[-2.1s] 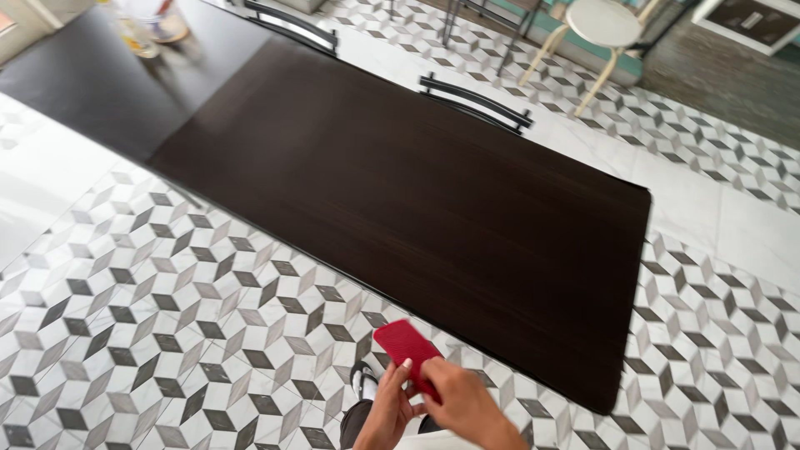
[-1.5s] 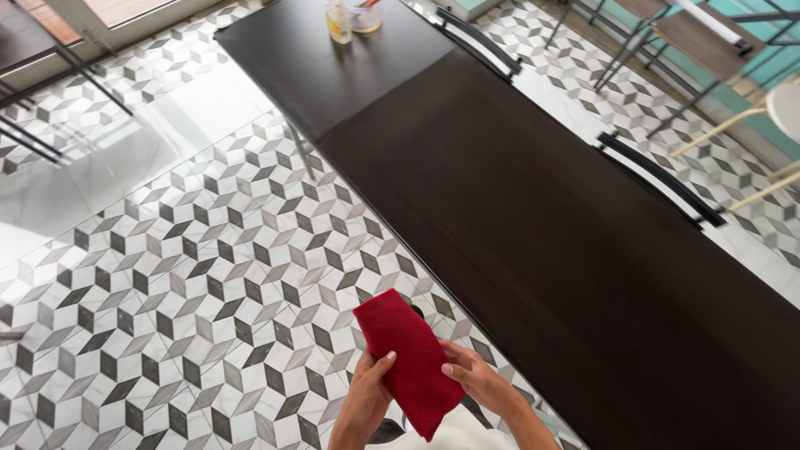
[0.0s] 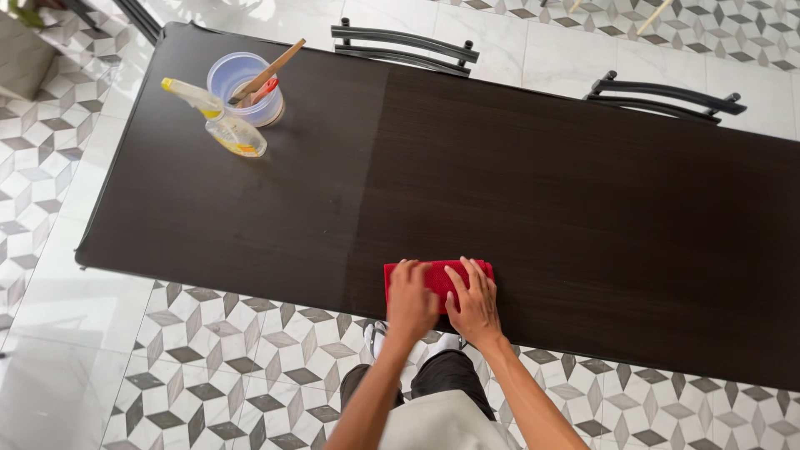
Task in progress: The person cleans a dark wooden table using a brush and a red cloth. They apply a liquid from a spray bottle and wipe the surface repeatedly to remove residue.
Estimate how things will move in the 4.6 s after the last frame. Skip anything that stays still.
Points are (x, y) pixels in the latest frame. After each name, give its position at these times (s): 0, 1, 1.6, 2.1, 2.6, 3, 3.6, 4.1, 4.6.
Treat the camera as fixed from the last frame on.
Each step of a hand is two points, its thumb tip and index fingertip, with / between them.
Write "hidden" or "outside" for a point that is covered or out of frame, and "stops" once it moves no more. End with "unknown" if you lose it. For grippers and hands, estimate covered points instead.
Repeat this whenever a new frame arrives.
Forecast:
folded red cloth: (439, 285) (431, 251) (441, 127) (440, 133) (425, 244) (411, 321) (434, 257) (453, 161) (456, 140)
left hand: (429, 293)/(425, 267) (432, 247)/(436, 221) (443, 119)/(449, 94) (442, 130)/(449, 105) (427, 242)/(432, 216) (413, 323)/(419, 295) (439, 251)/(447, 225) (458, 155)/(464, 130) (460, 135)/(465, 111)
right hand: (449, 295)/(449, 269) (436, 253)/(443, 228) (446, 126)/(454, 102) (444, 134)/(453, 109) (429, 245)/(438, 218) (417, 325)/(426, 295) (442, 257)/(453, 232) (460, 160)/(469, 136) (461, 140)/(470, 114)

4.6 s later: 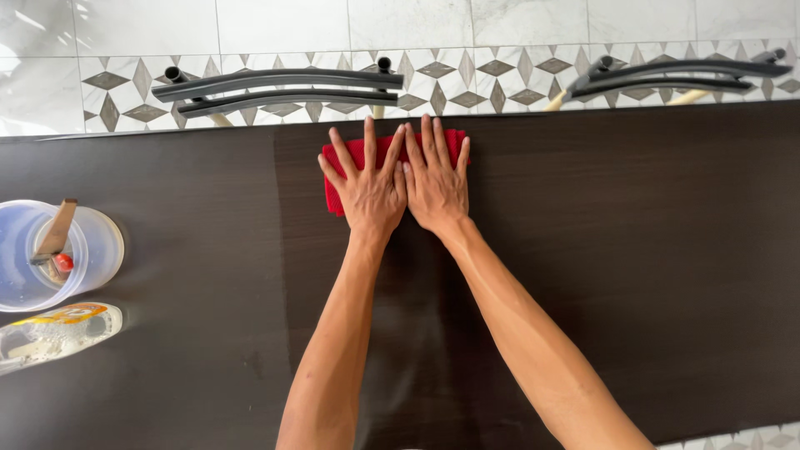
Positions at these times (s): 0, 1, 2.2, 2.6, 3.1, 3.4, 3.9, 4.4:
folded red cloth: (396, 170) (422, 445) (433, 188) (442, 227) (455, 367) (459, 434) (462, 447) (471, 307)
left hand: (400, 164)/(400, 128) (429, 446)/(431, 412) (439, 181)/(441, 144) (447, 223)/(449, 187) (463, 363)/(463, 330) (467, 432)/(468, 398) (471, 445)/(476, 412) (478, 301)/(481, 267)
right hand: (403, 167)/(408, 126) (431, 434)/(439, 395) (443, 182)/(449, 141) (450, 222)/(458, 182) (465, 360)/(474, 320) (468, 426)/(478, 387) (471, 435)/(482, 398) (480, 301)/(490, 264)

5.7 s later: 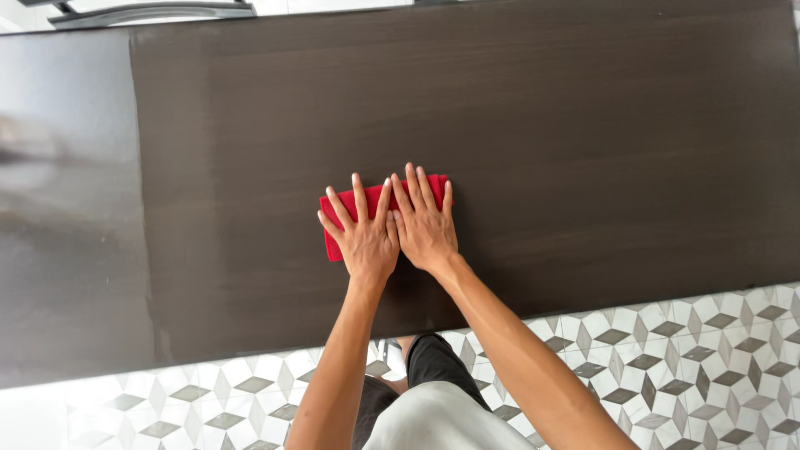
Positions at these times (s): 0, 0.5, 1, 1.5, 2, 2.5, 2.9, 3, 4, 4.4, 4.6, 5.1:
folded red cloth: (388, 216) (390, 303) (436, 345) (562, 341) (610, 357) outside outside outside outside outside (6, 367) (6, 367)
clear spray bottle with yellow nozzle: outside outside outside outside outside outside outside outside outside outside outside (1, 328)
left hand: (392, 212)/(386, 181) (394, 296)/(390, 264) (441, 340)/(435, 308) (575, 352)/(573, 314) (529, 405)/(533, 369) outside/(344, 420) outside outside outside outside (20, 386)/(13, 357) outside
right hand: (394, 214)/(397, 177) (397, 296)/(399, 259) (444, 339)/(444, 301) (577, 345)/(576, 311) (635, 362)/(636, 356) outside outside outside outside outside outside outside

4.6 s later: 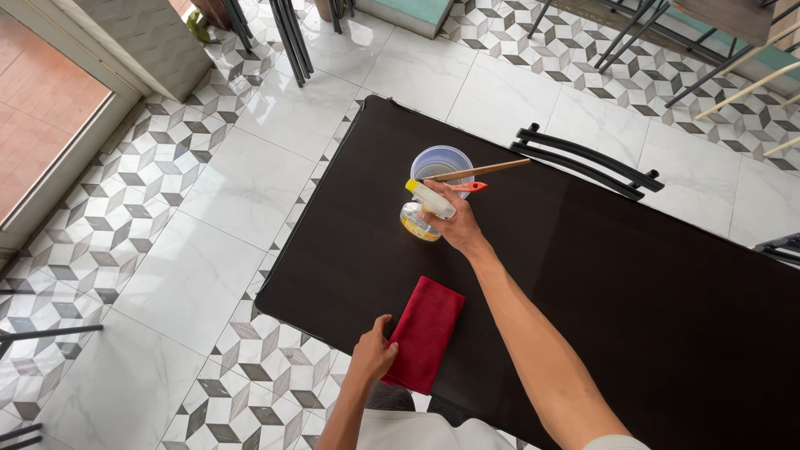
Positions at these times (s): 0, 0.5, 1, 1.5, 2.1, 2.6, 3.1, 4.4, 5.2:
clear spray bottle with yellow nozzle: (424, 212) (536, 330) (613, 357) (635, 392) outside outside outside (708, 434) (763, 387)
left hand: (393, 345)/(387, 316) (383, 338)/(385, 309) (461, 339)/(470, 308) (494, 397)/(497, 368) (485, 404)/(485, 364) (474, 425)/(483, 388) outside/(506, 432) outside (655, 419)/(657, 405)
right hand: (419, 214)/(423, 186) (568, 316)/(560, 298) (653, 320)/(651, 324) (670, 357)/(667, 361) outside outside outside (765, 414)/(766, 418) outside

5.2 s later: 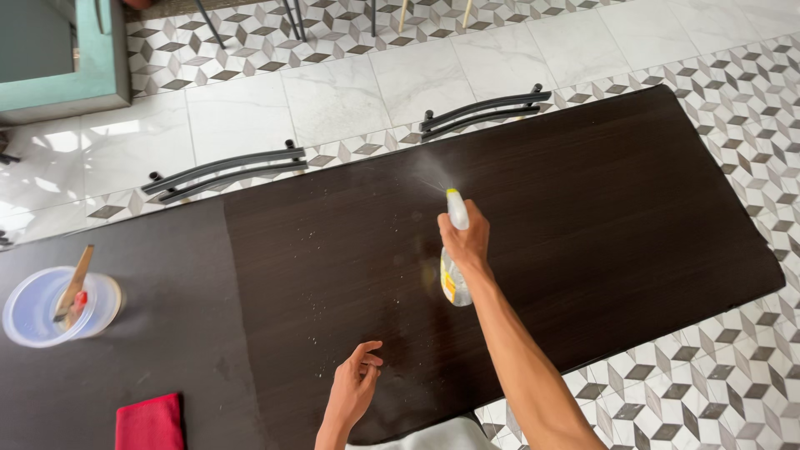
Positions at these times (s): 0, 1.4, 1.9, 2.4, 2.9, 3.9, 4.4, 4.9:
clear spray bottle with yellow nozzle: (455, 256) (513, 378) (579, 407) (642, 372) (613, 315) (646, 210) (677, 260) (701, 308)
left hand: (370, 364)/(379, 344) (456, 423)/(456, 405) (484, 420)/(480, 399) (514, 399)/(514, 384) (539, 389)/(538, 382) (558, 342)/(560, 340) (599, 312)/(598, 315) (644, 328)/(638, 330)
right hand: (445, 216)/(451, 222) (492, 344)/(502, 346) (559, 376)/(566, 376) (630, 341)/(633, 337) (597, 280)/(607, 285) (636, 170)/(642, 176) (660, 228)/(666, 230) (694, 311)/(703, 308)

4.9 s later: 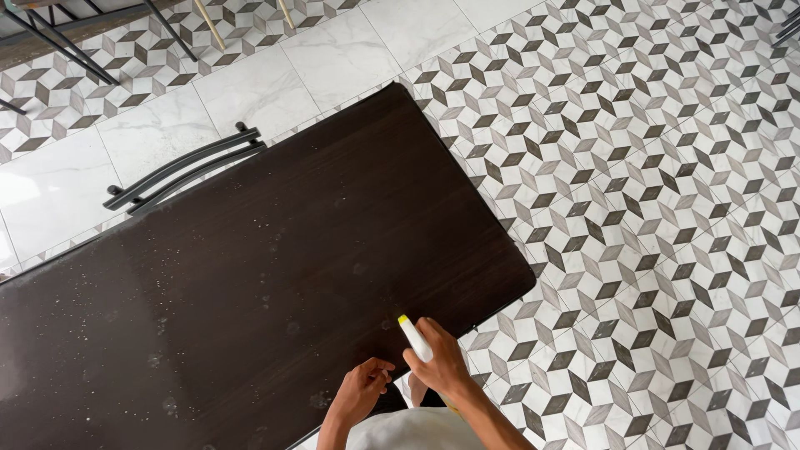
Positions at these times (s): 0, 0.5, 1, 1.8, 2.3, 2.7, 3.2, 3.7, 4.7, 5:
clear spray bottle with yellow nozzle: (420, 346) (520, 349) (492, 302) (398, 213) (456, 284) (506, 341) (377, 432) outside outside outside
left hand: (383, 373)/(390, 369) (432, 360)/(439, 356) (413, 359)/(420, 355) (348, 375)/(359, 370) (410, 379)/(418, 372) (432, 426)/(440, 415) outside outside outside outside
right hand: (412, 351)/(421, 346) (502, 321)/(513, 319) (473, 271)/(484, 273) (376, 176)/(385, 178) (431, 252)/(437, 253) (478, 304)/(486, 307) (344, 405)/(348, 396) outside outside outside

